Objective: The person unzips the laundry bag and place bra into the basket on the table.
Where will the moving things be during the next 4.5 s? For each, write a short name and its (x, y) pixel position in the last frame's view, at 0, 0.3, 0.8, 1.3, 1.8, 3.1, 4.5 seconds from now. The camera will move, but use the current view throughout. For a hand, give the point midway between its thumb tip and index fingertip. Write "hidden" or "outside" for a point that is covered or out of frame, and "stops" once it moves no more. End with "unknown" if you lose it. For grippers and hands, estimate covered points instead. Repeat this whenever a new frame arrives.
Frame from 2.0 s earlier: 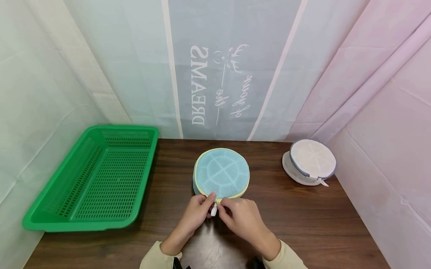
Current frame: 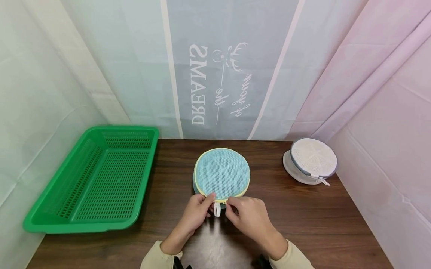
right hand: (234, 212) (238, 212) (244, 211) (248, 208) (253, 205) (262, 189) (261, 186)

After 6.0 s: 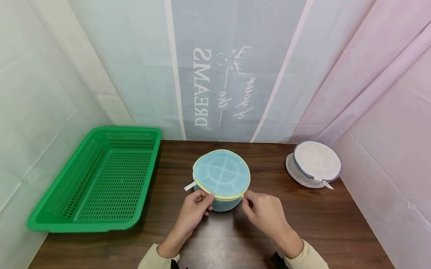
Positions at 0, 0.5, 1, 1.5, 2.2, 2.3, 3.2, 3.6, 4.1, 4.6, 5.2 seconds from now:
right hand: (251, 205) (245, 209) (236, 213) (231, 214) (228, 213) (228, 213) (230, 213) (233, 213) (236, 213) (240, 212) (246, 209)

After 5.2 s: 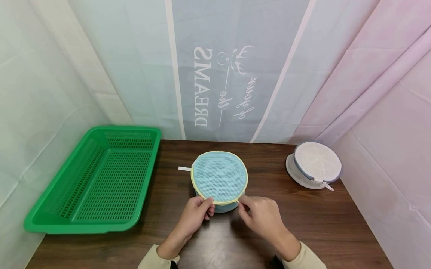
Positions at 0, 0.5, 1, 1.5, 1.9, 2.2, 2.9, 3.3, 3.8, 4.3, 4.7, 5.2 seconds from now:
right hand: (246, 210) (249, 208) (253, 202) (257, 198) (258, 194) (259, 189) (259, 182) (260, 186) (260, 189) (260, 194) (258, 199) (254, 204)

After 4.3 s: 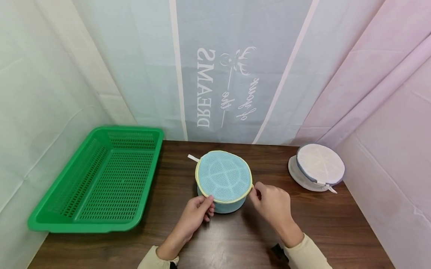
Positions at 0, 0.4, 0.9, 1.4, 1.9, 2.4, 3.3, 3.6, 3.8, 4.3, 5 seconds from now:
right hand: (262, 196) (261, 200) (256, 206) (251, 211) (244, 214) (235, 214) (232, 215) (232, 215) (232, 215) (234, 215) (240, 213)

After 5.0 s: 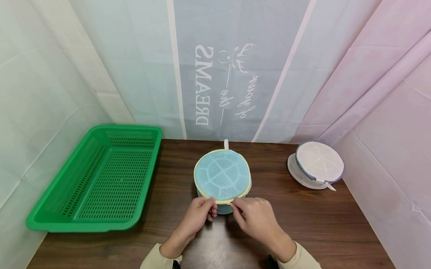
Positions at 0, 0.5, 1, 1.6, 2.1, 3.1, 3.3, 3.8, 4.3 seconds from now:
right hand: (239, 212) (244, 210) (251, 207) (260, 200) (262, 192) (261, 193) (261, 194) (260, 197) (254, 202)

